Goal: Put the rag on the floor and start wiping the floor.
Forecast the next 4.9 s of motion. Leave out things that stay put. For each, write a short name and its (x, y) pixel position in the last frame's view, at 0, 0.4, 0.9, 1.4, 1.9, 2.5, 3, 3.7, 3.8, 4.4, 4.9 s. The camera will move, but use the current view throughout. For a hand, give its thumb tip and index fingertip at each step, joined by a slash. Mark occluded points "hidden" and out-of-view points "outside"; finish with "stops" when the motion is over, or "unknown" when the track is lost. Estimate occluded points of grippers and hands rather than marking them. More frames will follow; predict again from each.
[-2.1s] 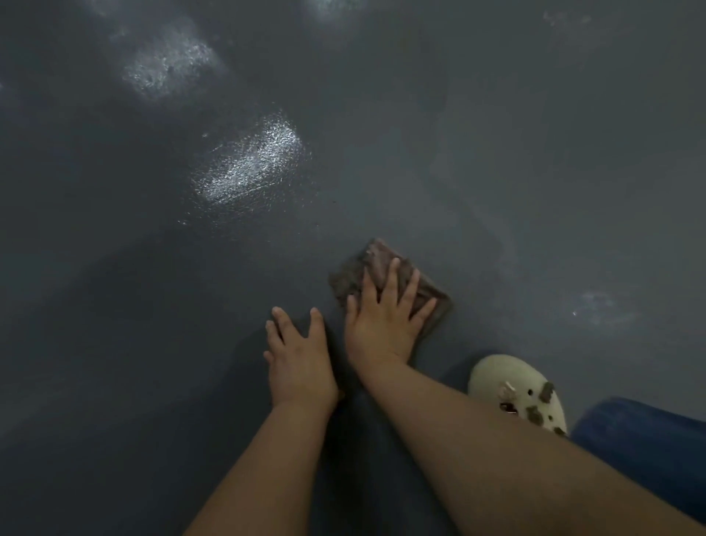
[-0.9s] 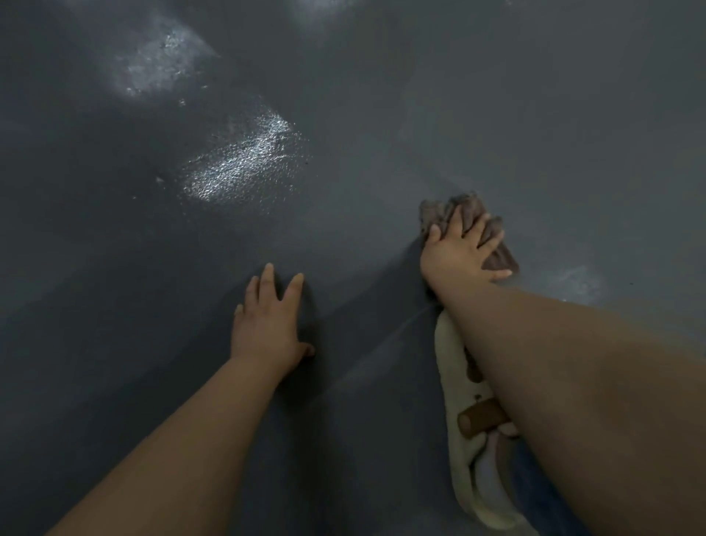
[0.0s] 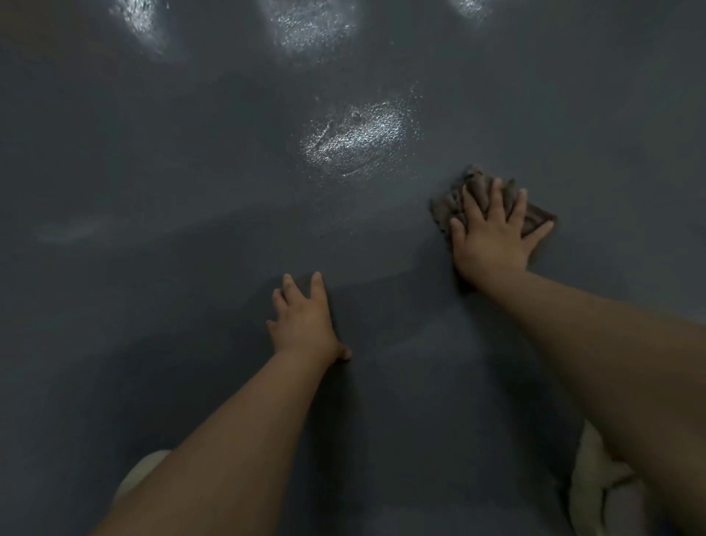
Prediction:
brown rag: (491, 216) (390, 268) (356, 237) (416, 155) (307, 203) (508, 218) (352, 317) (304, 344) (287, 368) (255, 318) (165, 451)
left hand: (351, 352)/(313, 267) (351, 350)/(311, 267) (349, 347)/(311, 267) (317, 293)/(275, 220) (253, 255)/(244, 227) (338, 329)/(309, 262) (295, 347)/(285, 288) (252, 409)/(199, 351) (244, 407)/(192, 348) (193, 406)/(176, 341) (115, 523)/(110, 429)
right hand: (452, 216)/(462, 185) (386, 298)/(377, 273) (324, 260)/(319, 232) (389, 159)/(397, 129) (275, 227)/(268, 199) (475, 214)/(494, 187) (329, 362)/(326, 331) (270, 383)/(269, 356) (266, 412)/(268, 387) (223, 349)/(223, 318) (212, 465)/(231, 448)

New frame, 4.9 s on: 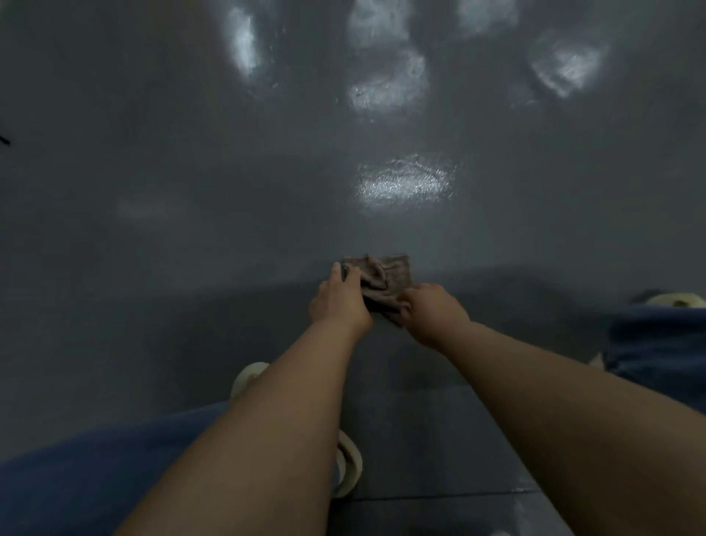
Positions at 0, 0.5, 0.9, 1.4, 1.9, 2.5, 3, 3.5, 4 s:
brown rag: (378, 284) (380, 293) (380, 282) (375, 272) (273, 270) (233, 297) (235, 306) (171, 310) (154, 340)
left hand: (355, 308)/(353, 261) (352, 313)/(352, 259) (360, 296)/(362, 255) (400, 283)/(393, 252) (298, 269)/(275, 250) (258, 297)/(241, 271) (256, 313)/(248, 281) (200, 305)/(183, 280) (178, 325)/(157, 312)
right hand: (401, 301)/(404, 303) (409, 303)/(408, 287) (398, 292)/(405, 280) (401, 272)/(398, 250) (359, 263)/(362, 241) (305, 272)/(310, 252) (255, 289)/(267, 272) (228, 304)/(232, 284) (225, 307)/(233, 284)

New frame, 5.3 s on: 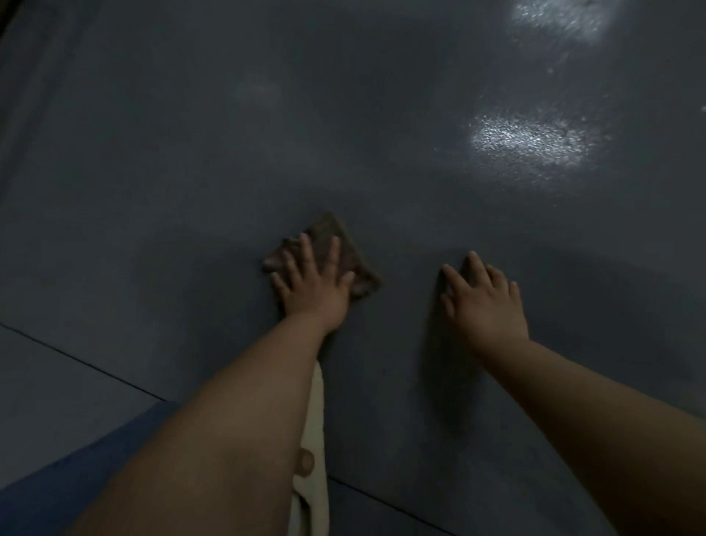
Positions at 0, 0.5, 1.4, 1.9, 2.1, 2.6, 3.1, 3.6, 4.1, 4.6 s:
brown rag: (321, 265) (406, 332) (223, 317) (249, 259) (197, 303) (377, 348) (363, 308) (507, 351) (611, 336) (549, 356)
left hand: (349, 270)/(330, 235) (457, 355)/(442, 308) (249, 304)/(217, 292) (275, 259)/(251, 233) (219, 287)/(187, 281) (420, 379)/(403, 335) (402, 313)/(376, 275) (444, 352)/(456, 322) (511, 406)/(503, 332) (502, 400)/(499, 334)
right hand: (441, 291)/(446, 260) (454, 325)/(457, 288) (410, 308)/(409, 275) (408, 313)/(410, 274) (410, 314)/(410, 275) (421, 311)/(421, 281) (478, 319)/(481, 288) (481, 357)/(501, 319) (597, 347)/(618, 307) (543, 392)/(532, 351)

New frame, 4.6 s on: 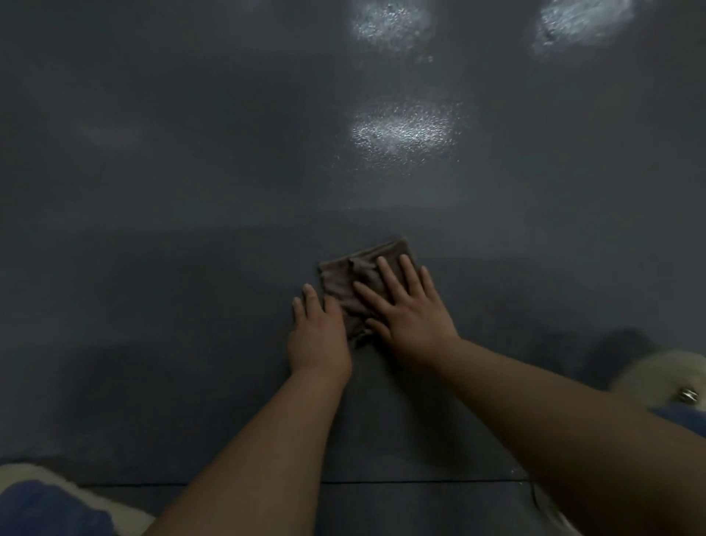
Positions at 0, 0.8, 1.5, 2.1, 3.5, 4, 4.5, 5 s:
brown rag: (368, 290) (387, 329) (417, 310) (500, 190) (590, 270) (568, 300) (630, 307) outside
left hand: (342, 342)/(325, 285) (352, 354)/(326, 285) (353, 361)/(324, 285) (403, 307)/(385, 248) (526, 391)/(499, 301) (525, 394)/(497, 300) (526, 394)/(499, 299) (534, 376)/(539, 302)
right hand: (366, 320)/(361, 291) (386, 366)/(378, 337) (402, 343)/(398, 315) (471, 191)/(489, 161) (573, 285)/(572, 256) (560, 328)/(536, 288) (593, 313)/(604, 283) (693, 308)/outside

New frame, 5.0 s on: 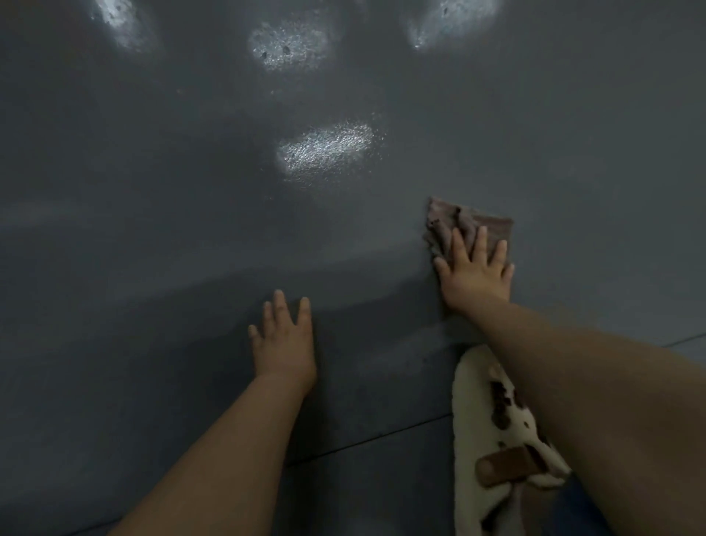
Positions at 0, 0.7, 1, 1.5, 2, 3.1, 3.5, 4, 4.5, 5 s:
brown rag: (469, 243) (513, 286) (516, 297) (470, 255) (463, 226) (518, 215) (557, 228) (524, 306) (545, 350) (485, 324)
left hand: (303, 359)/(297, 289) (405, 356)/(390, 283) (407, 374)/(387, 293) (414, 311)/(409, 263) (421, 359)/(405, 274) (425, 359)/(405, 270) (423, 356)/(404, 268) (422, 357)/(405, 268) (407, 367)/(393, 298) (331, 435)/(318, 343)
right hand: (436, 259)/(456, 231) (475, 310)/(467, 278) (480, 350)/(480, 294) (471, 268)/(478, 240) (436, 226)/(441, 191) (493, 206)/(504, 179) (537, 218)/(556, 196) (501, 292)/(522, 265) (516, 339)/(546, 321) (461, 327)/(466, 288)

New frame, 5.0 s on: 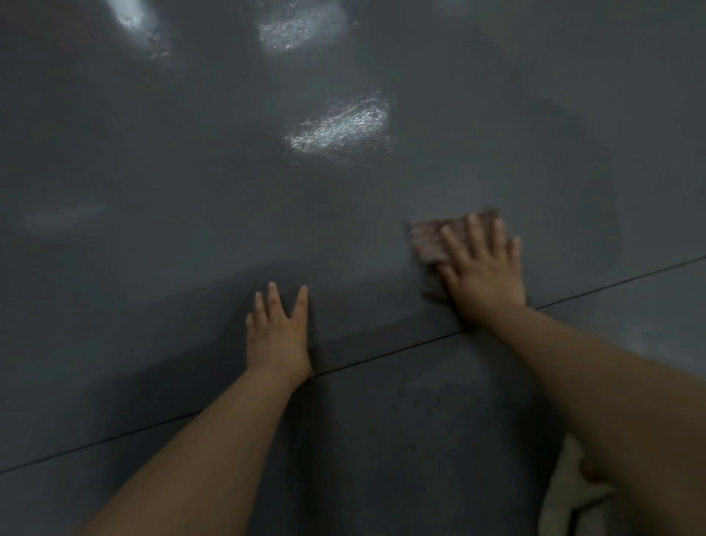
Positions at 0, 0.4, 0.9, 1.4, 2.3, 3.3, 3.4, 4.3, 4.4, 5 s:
brown rag: (463, 257) (361, 332) (388, 219) (295, 361) (281, 263) (239, 350) (184, 372) (109, 428) (121, 414) (181, 360)
left hand: (313, 365)/(298, 280) (306, 373)/(278, 298) (273, 364)/(268, 299) (231, 388)/(187, 315) (231, 387)/(179, 320) (186, 421)/(139, 371) (164, 430)/(118, 380) (109, 476)/(82, 401) (121, 456)/(95, 385) (209, 371)/(192, 321)
right hand: (438, 260)/(445, 224) (332, 347)/(337, 310) (363, 220)/(371, 187) (280, 393)/(277, 360) (251, 268)/(264, 234) (206, 354)/(216, 312) (156, 389)/(159, 348) (129, 430)/(160, 402) (136, 419)/(169, 392) (173, 339)/(183, 310)

